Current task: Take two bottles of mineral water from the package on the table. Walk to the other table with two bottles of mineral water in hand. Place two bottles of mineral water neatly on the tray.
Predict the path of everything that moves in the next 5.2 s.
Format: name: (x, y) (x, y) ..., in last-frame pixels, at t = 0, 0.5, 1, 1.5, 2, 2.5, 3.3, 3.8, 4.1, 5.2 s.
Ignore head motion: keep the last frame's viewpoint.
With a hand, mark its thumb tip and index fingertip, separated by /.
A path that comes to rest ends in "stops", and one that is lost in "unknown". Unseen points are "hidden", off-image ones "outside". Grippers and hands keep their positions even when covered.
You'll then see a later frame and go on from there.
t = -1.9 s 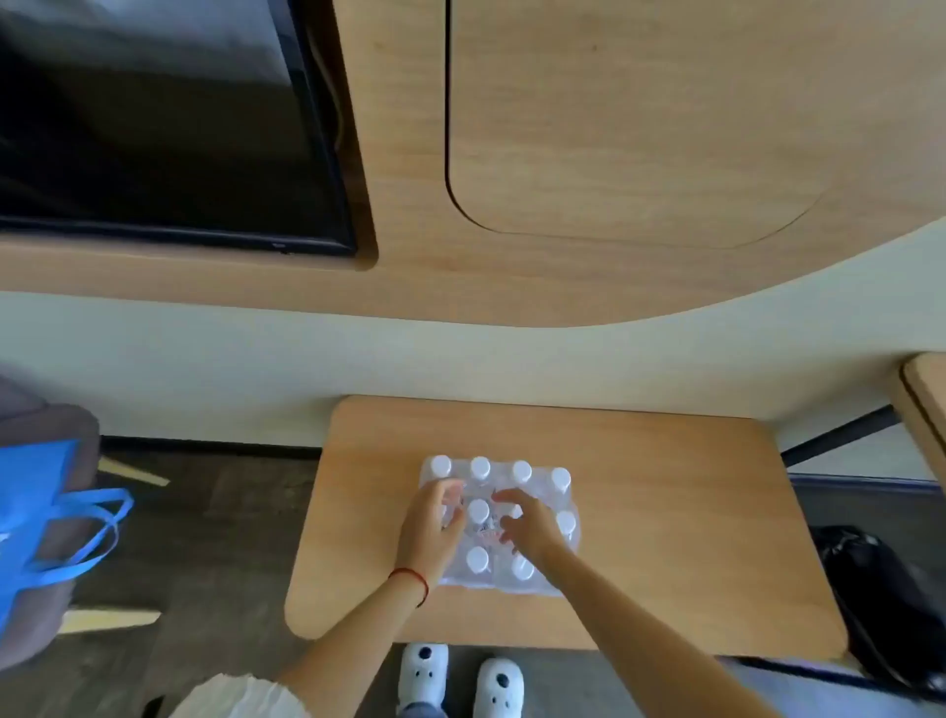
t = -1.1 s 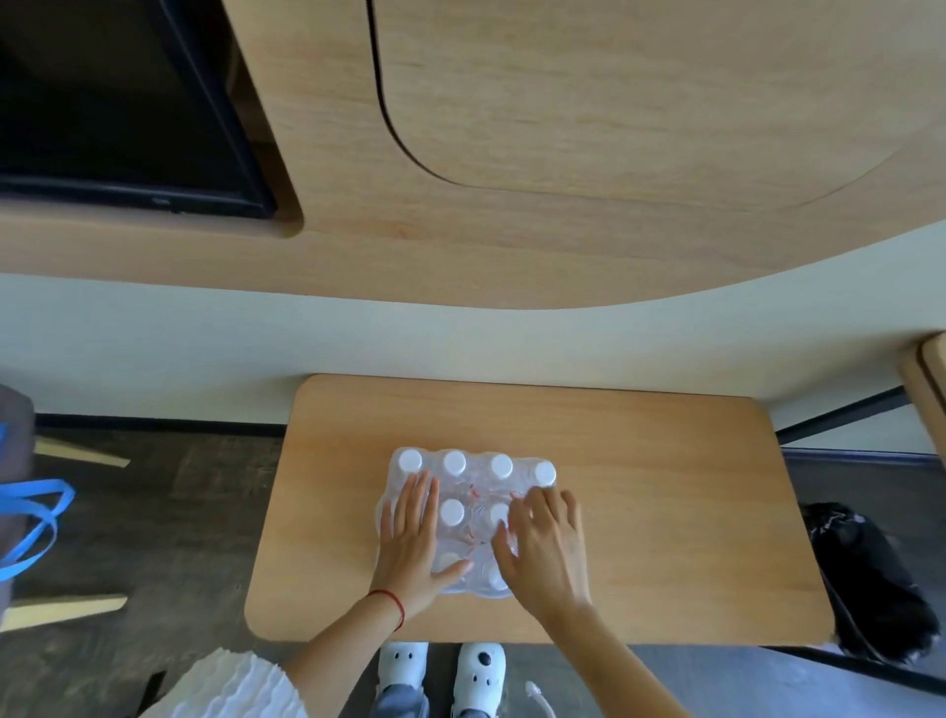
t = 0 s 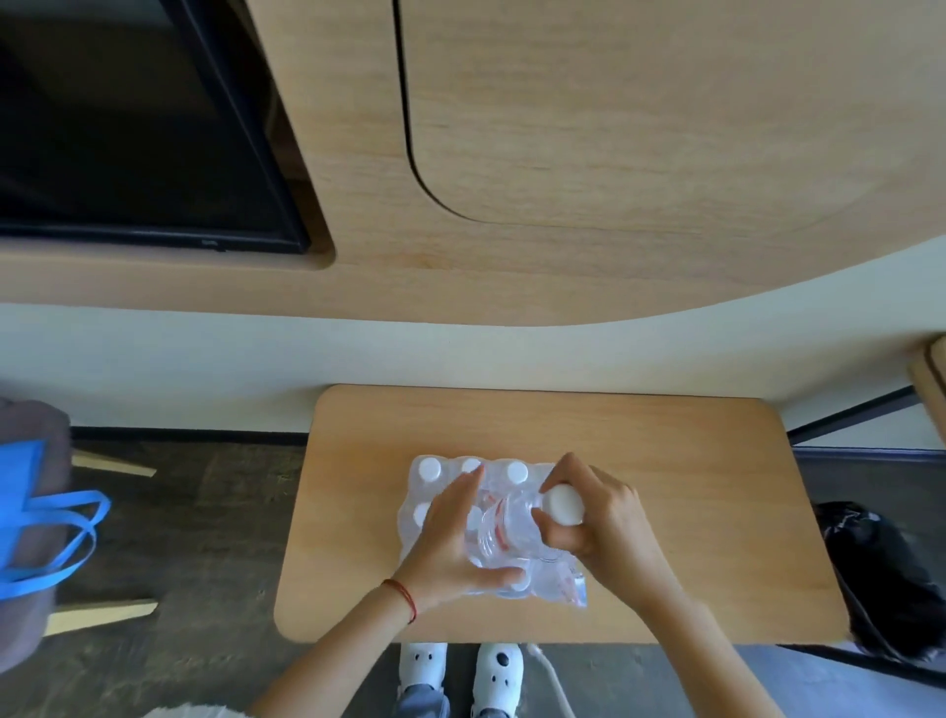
clear water bottle with white cap and red label: (517, 526) (431, 529) (413, 541) (398, 517) (642, 508) outside outside outside outside outside
clear water bottle with white cap and red label: hidden hidden (471, 524) (518, 514) (901, 690) outside hidden hidden hidden outside
left hand: (528, 569)/(494, 463) (466, 558)/(447, 497) (445, 559)/(428, 507) (439, 540)/(427, 489) (701, 564)/(671, 493) outside outside outside outside outside
right hand: (532, 514)/(556, 499) (487, 454)/(483, 444) (456, 537)/(460, 502) (524, 493)/(534, 466) outside/(945, 534) outside unknown

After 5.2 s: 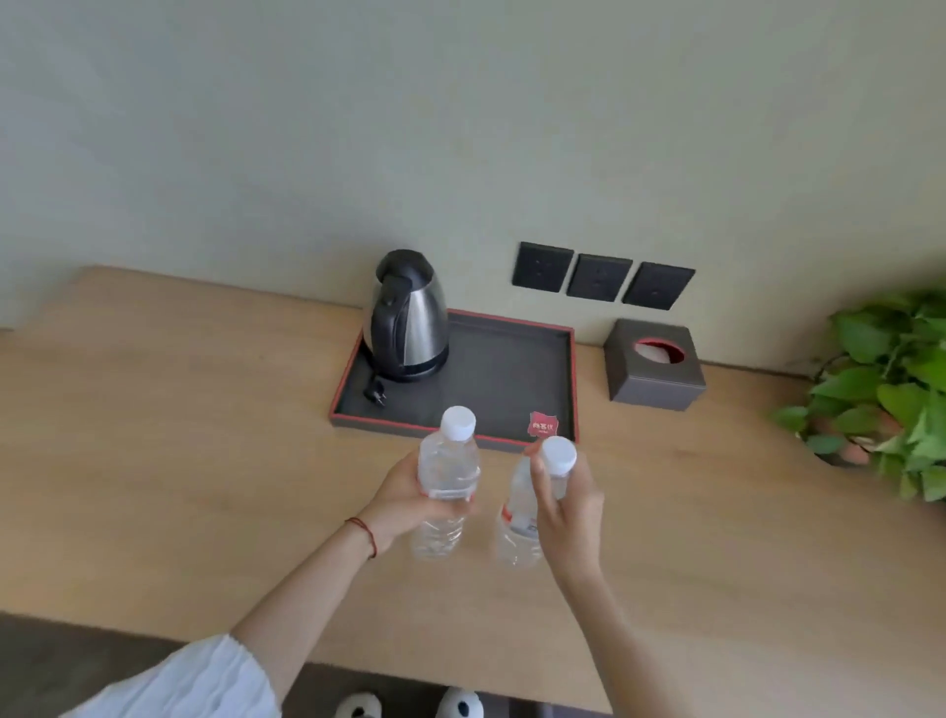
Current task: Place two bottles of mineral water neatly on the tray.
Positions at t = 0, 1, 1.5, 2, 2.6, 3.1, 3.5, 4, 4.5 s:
clear water bottle with white cap and red label: (446, 483) (483, 448) (483, 455) (485, 451) (487, 446) (481, 445) (472, 398) (493, 302) (506, 302)
clear water bottle with white cap and red label: (531, 503) (539, 458) (540, 413) (540, 313) (540, 305) stops
left hand: (475, 513)/(465, 468) (516, 452)/(504, 396) (508, 440)/(498, 435) (507, 438)/(496, 433) (509, 434)/(499, 430) (493, 451)/(498, 424) (482, 374)/(474, 356) (512, 264)/(491, 265) (514, 284)/(527, 259)
right hand: (533, 456)/(535, 459) (526, 430)/(544, 427) (543, 370)/(560, 373) (547, 282)/(552, 279) (549, 266)/(543, 258) stops

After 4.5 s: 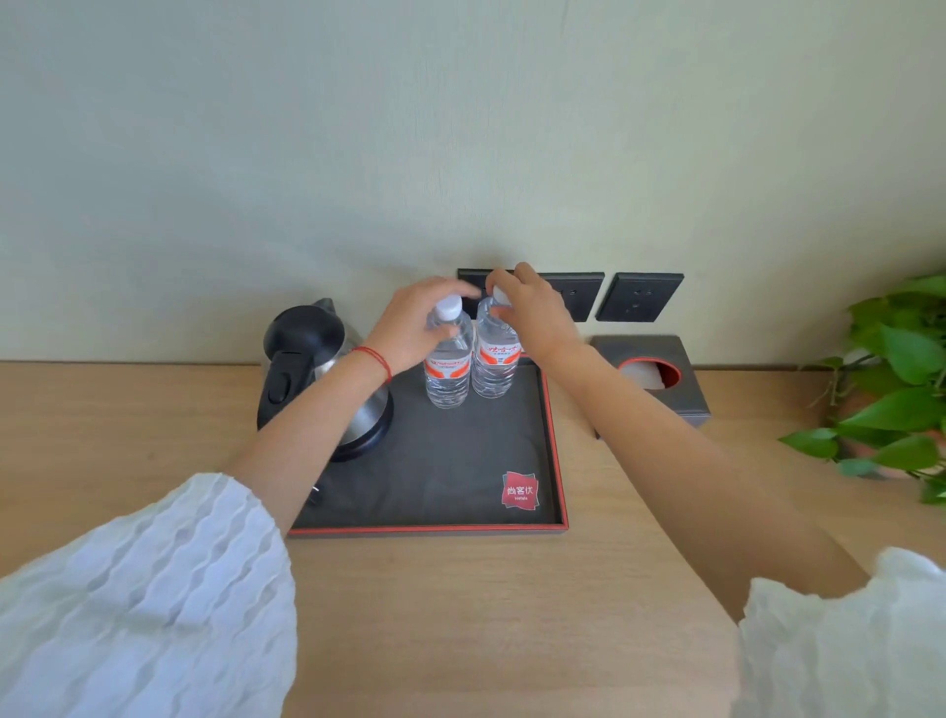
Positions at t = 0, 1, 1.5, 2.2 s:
left hand: (454, 333)/(467, 295) (461, 303)/(441, 288) (464, 297)/(446, 281) (459, 310)/(431, 282)

